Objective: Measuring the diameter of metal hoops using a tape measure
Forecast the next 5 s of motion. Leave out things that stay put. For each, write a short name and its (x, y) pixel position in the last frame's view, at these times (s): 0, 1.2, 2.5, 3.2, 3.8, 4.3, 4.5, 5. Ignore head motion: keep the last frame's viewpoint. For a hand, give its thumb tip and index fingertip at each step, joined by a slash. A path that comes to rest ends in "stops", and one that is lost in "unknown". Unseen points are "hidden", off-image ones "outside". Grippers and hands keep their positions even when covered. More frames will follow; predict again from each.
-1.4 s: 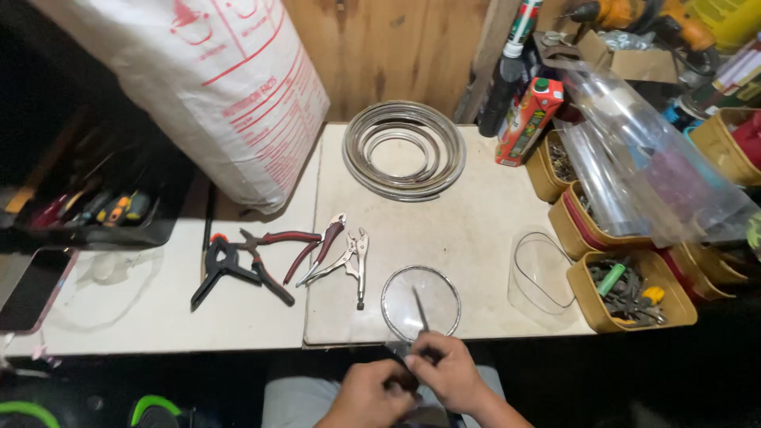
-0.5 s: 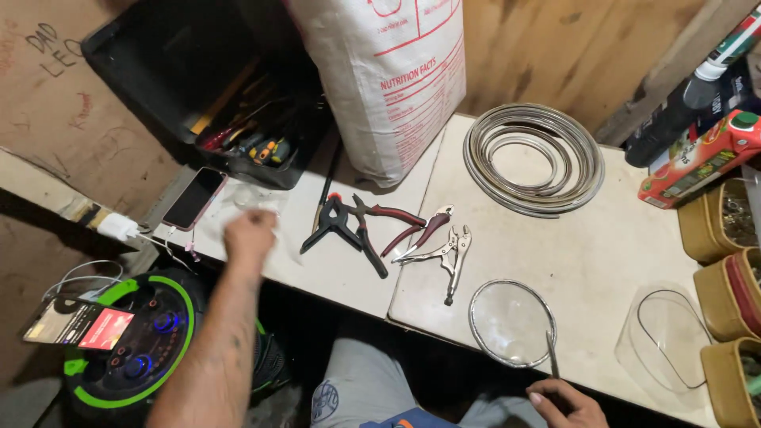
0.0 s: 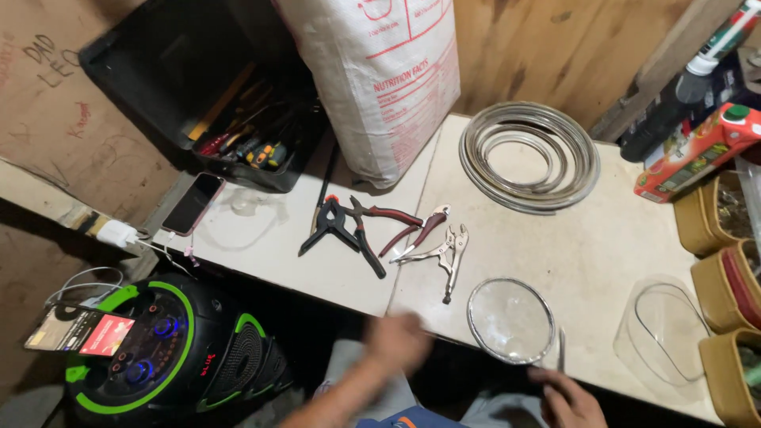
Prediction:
dark-handled scissors: (561, 366) (444, 326) (449, 346) (452, 355) (454, 352) (459, 352) (462, 351) (467, 347)
metal hoop covered with clear film: (511, 321) (511, 321) (527, 333) (525, 337) (521, 337) (519, 336) (521, 336) (534, 334)
left hand: (417, 333)/(416, 339) (443, 370)/(435, 353) (406, 371)/(414, 342) (413, 370)/(418, 358) (415, 367)/(420, 355) (417, 367)/(417, 355) (413, 361)/(416, 353) (427, 360)/(426, 343)
right hand: (548, 388)/(530, 375) (534, 389)/(530, 372) (547, 366)/(550, 353) (548, 373)/(551, 362) (538, 376)/(543, 362) (521, 383)/(559, 324) (523, 384)/(564, 325) (526, 363)/(589, 314)

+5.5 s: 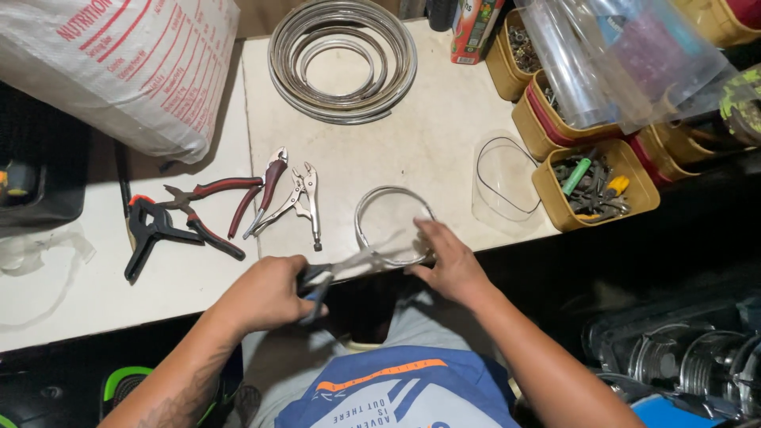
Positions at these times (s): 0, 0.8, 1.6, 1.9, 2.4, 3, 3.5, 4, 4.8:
dark-handled scissors: (339, 266) (307, 278) (330, 278) (328, 278) (350, 276) (363, 270) (365, 278) (275, 288) (396, 280)
left hand: (311, 308)/(303, 286) (298, 322)/(272, 313) (300, 318)/(296, 290) (294, 319)/(291, 289) (324, 311)/(322, 286) (332, 285)/(332, 284) (333, 297)/(338, 290) (295, 321)/(277, 321) (396, 348)/(387, 315)
right hand: (408, 267)/(417, 221) (390, 262)/(393, 259) (400, 266)/(398, 255) (394, 264)/(397, 259) (395, 262)/(398, 257) (394, 257)/(396, 253) (388, 236)/(390, 235) (521, 286)/(513, 274) (388, 292)/(380, 284)

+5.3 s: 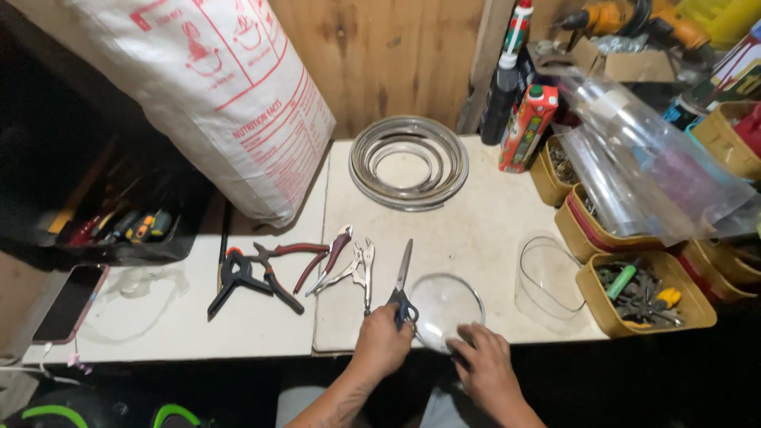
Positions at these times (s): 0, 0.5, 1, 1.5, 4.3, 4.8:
metal hoop covered with clear film: (445, 311) (464, 300) (450, 286) stops
left hand: (410, 322)/(397, 307) (420, 345)/(405, 310) (401, 326)/(382, 296) (260, 292)/(221, 267) unknown
right hand: (454, 361)/(448, 341) (470, 344)/(472, 328) (464, 313)/(471, 298) (443, 322)/(452, 304) unknown

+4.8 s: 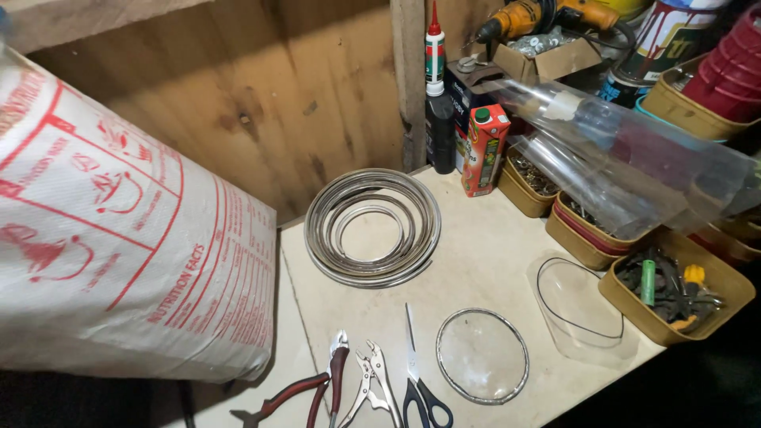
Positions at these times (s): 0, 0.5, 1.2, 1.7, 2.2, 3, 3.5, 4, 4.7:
tape measure with yellow blade: hidden outside outside outside outside outside (553, 425) (561, 415) (669, 380)

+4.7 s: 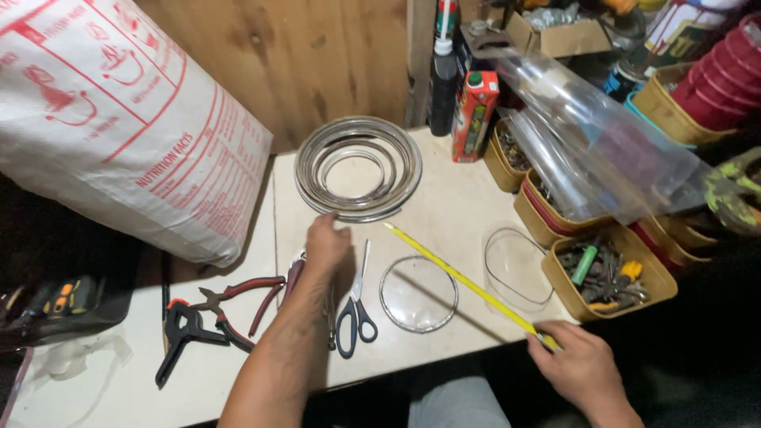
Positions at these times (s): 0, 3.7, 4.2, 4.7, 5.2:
dark-handled scissors: (356, 297) (356, 297) (356, 297) (308, 296) (276, 296)
tape measure with yellow blade: (551, 342) hidden hidden (603, 382) (627, 394)
stack of nested metal hoops: (357, 169) (342, 172) (355, 191) stops
small shiny metal hoop: (353, 175) (343, 191) (360, 202) stops
red and black pliers: (232, 304) (232, 304) (232, 304) (232, 304) (191, 300)
maroon-handled cutters: (290, 279) (290, 279) (290, 279) (277, 283) (258, 271)
left hand: (345, 230)/(337, 215) (369, 226)/(364, 206) (391, 225)/(384, 219) (338, 296)/(323, 274) (277, 309)/(265, 290)

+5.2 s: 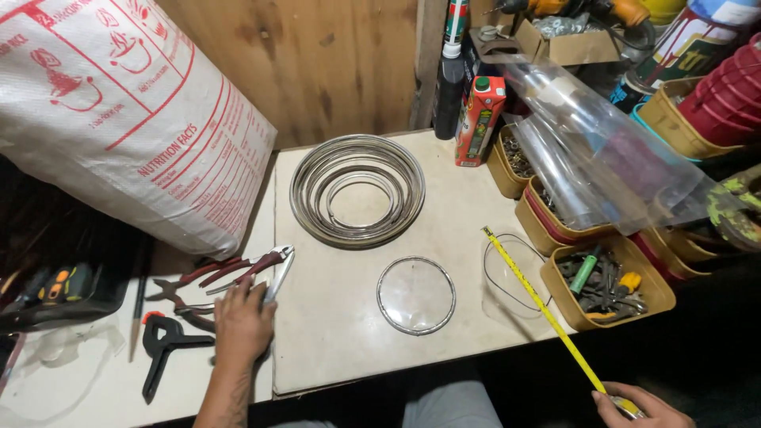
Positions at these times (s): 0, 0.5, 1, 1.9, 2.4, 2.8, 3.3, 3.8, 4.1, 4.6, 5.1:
dark-handled scissors: (274, 291) (252, 316) stops
metal hoop covered with clear film: (416, 295) (418, 296) (308, 310) (312, 316) stops
tape measure with yellow blade: (623, 407) (620, 399) (595, 389) (603, 394) (608, 417) outside (606, 425) (529, 352) (513, 344) (488, 337) (500, 341)
stack of nested metal hoops: (357, 190) (357, 190) (357, 190) (394, 235) (400, 240) stops
small shiny metal hoop: (359, 202) (359, 202) (359, 202) (392, 249) (397, 255) (397, 254) (382, 244) (368, 251) (379, 299) (384, 305) (385, 307)
left hand: (274, 305)/(263, 284) (419, 352)/(416, 320) (334, 299)/(321, 287) (436, 310)/(415, 270) (368, 242)/(370, 234) (373, 233)/(373, 225) (358, 230)/(352, 224) (340, 269)/(337, 264) (354, 317)/(352, 319) (361, 326)/(356, 321) (358, 328)/(351, 319)
right hand: (598, 391)/(602, 386) (596, 388)/(601, 382) (574, 381)/(579, 372) (581, 386)/(588, 376) (584, 402)/(589, 393) (591, 413)/(594, 408) (585, 413)/(587, 407) (512, 348)/(516, 336) (499, 344)/(503, 333) (478, 342)/(483, 330) (490, 342)/(495, 336)

